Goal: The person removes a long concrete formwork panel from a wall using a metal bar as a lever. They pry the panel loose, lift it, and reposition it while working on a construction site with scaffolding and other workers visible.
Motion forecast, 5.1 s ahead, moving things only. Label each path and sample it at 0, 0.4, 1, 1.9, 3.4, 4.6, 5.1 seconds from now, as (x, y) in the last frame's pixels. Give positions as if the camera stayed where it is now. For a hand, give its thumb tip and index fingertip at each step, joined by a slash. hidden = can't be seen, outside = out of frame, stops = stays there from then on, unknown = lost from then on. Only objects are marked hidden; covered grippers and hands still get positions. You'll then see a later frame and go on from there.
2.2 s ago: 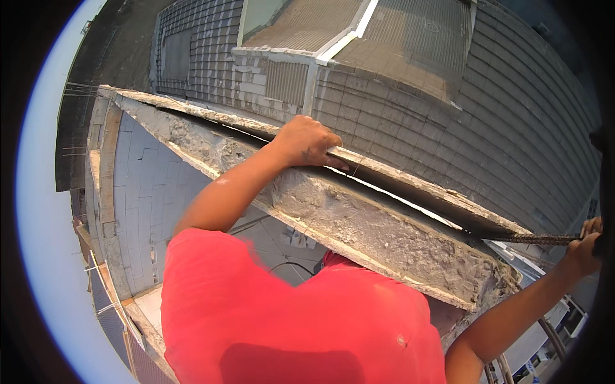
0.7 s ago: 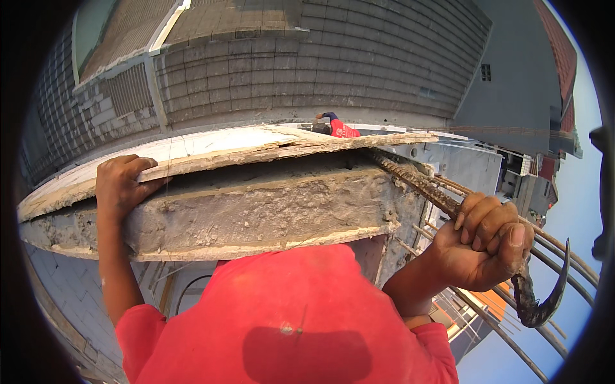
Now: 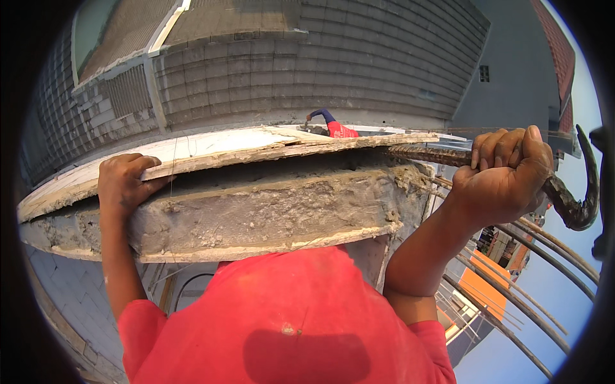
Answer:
hooked rebar crowbar: (469, 158) (450, 208) (459, 158) (452, 182) (455, 202) (447, 210) (408, 264)
left hand: (164, 179)/(152, 164) (167, 179)/(153, 165) (168, 176)/(153, 162) (167, 182)/(151, 164) (185, 192)/(184, 156) (177, 178)/(185, 156) (193, 176)/(179, 160)
right hand: (523, 128)/(510, 157) (510, 212)/(492, 237) (495, 140)/(488, 165) (469, 150)/(469, 183) (453, 161)/(453, 190) (528, 279)/(510, 281) outside

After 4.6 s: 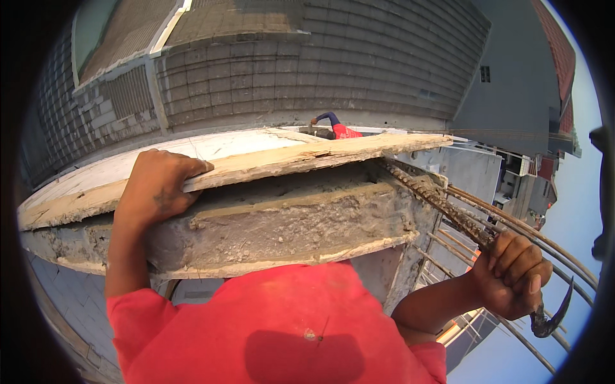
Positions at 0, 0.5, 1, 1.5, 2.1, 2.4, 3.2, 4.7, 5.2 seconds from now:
long wooden formwork panel: (231, 169) (263, 168) (256, 147) (241, 132) (211, 157) (210, 191) (155, 191) (194, 343) (194, 343)
hooked rebar crowbar: (466, 226) (422, 270) (414, 297) (433, 287) (432, 271) (435, 271) (430, 266) hidden (416, 337)
left hand: (197, 191)/(205, 168) (214, 189)/(199, 173) (210, 150)/(180, 146) (210, 125)/(173, 126) (220, 124)/(178, 121) (226, 153)/(186, 147) (226, 144)/(189, 130) (173, 247)/(176, 249) (405, 344)/(389, 354)
right hand: (533, 286)/(518, 287) outside outside (494, 316)/(488, 316) (498, 247)/(492, 251) (497, 228)/(492, 232) (498, 248)/(494, 248) unknown

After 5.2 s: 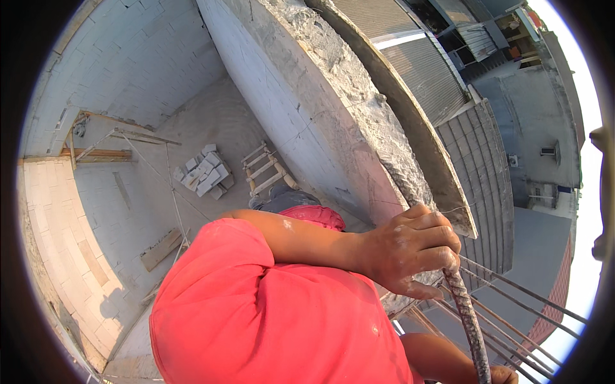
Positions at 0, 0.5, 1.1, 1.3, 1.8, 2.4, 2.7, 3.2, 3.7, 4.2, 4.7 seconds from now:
hooked rebar crowbar: (455, 283) (455, 220) (342, 56) (324, 33) outside outside outside outside outside outside outside
left hand: (439, 293)/(452, 262) (460, 232)/(460, 227) (316, 23)/(321, 15) (310, 1)/outside outside outside outside outside (264, 1)/outside outside outside

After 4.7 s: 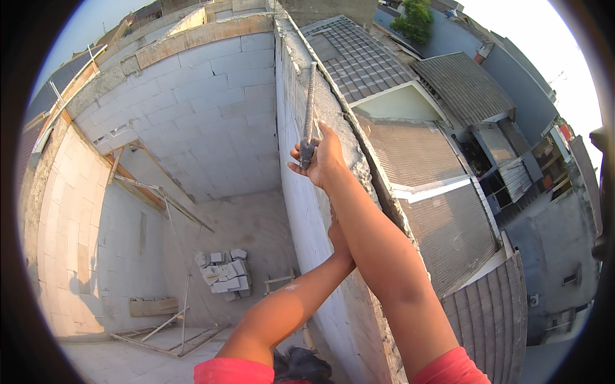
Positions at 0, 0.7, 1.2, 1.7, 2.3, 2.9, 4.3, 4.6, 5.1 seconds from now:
long wooden formwork panel: (386, 192) (386, 192) (386, 192) (386, 192) (386, 192) (386, 192) (415, 247) (410, 238) outside
hooked rebar crowbar: (309, 113) (291, 109) (295, 107) (400, 40) (444, 157) (455, 191) (442, 120) (442, 121) (422, 118)
left hand: (367, 220)/(349, 200) (358, 217)/(339, 197) (362, 229)/(342, 205) (362, 217)/(334, 189) (361, 214)/(334, 187) (362, 213)/(335, 187) (343, 212)/(322, 186) (335, 212)/(314, 186) (331, 212)/(309, 186)
right hand: (317, 124)/(309, 137) (263, 136)/(265, 145) (275, 120)/(273, 130) (396, 33)/(390, 38) (472, 209)/(466, 180) (504, 239)/(493, 198) (477, 61)/(483, 80) (499, 62)/(498, 69) (472, 54)/(471, 49)

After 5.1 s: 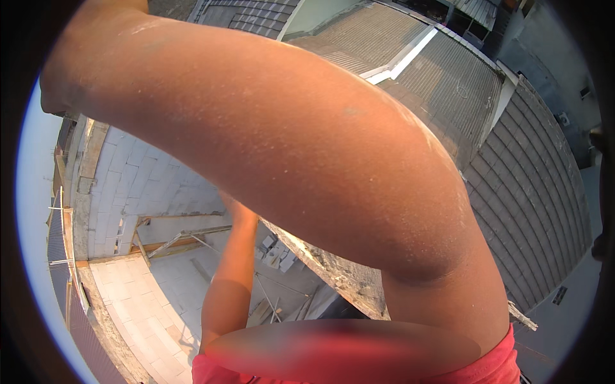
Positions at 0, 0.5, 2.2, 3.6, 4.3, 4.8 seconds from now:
long wooden formwork panel: (519, 315) (311, 135) (313, 138) (297, 119) (336, 144) (337, 132)
hooked rebar crowbar: (223, 39) (235, 40) (212, 56) (213, 63) (271, 90) (277, 77)
right hand: outside outside outside (173, 26)/(201, 18) (228, 22)/(258, 24) (252, 4)/(275, 10)

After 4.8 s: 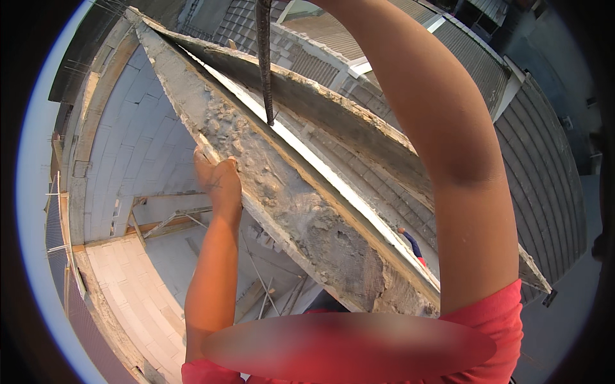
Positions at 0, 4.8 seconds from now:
long wooden formwork panel: (332, 113) (461, 224)
left hand: (230, 159)/(204, 145) (447, 332)/(455, 305)

